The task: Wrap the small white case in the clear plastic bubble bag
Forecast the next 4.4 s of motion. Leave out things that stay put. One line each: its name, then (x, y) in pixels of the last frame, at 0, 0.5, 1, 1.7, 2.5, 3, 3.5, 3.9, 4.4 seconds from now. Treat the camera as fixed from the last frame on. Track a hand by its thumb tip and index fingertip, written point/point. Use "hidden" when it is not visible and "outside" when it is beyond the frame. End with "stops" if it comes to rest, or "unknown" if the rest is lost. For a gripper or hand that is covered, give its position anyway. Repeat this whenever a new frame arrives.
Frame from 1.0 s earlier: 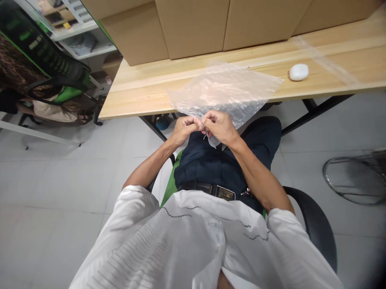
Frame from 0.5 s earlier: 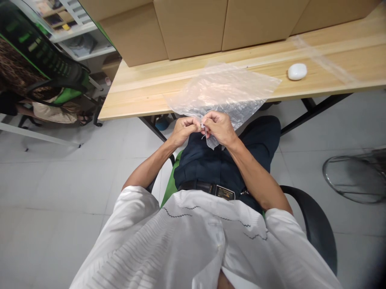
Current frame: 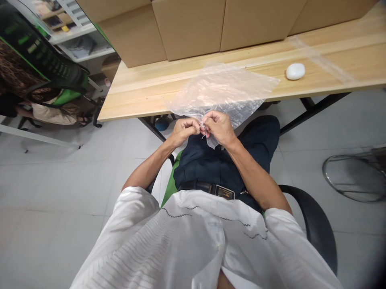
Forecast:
left hand: (201, 131)/(197, 133) (204, 126)/(198, 132) (198, 130)/(196, 133) (199, 140)/(197, 143) (179, 133)/(182, 128) (210, 137)/(207, 137) (204, 134)/(200, 137) (211, 142)/(203, 144) (212, 136)/(205, 141)
right hand: (195, 117)/(204, 123) (197, 119)/(204, 125) (199, 120)/(203, 125) (199, 118)/(205, 123) (201, 110)/(211, 117) (202, 111)/(210, 118) (202, 112)/(209, 120) (205, 110)/(209, 119) (255, 110)/(247, 123)

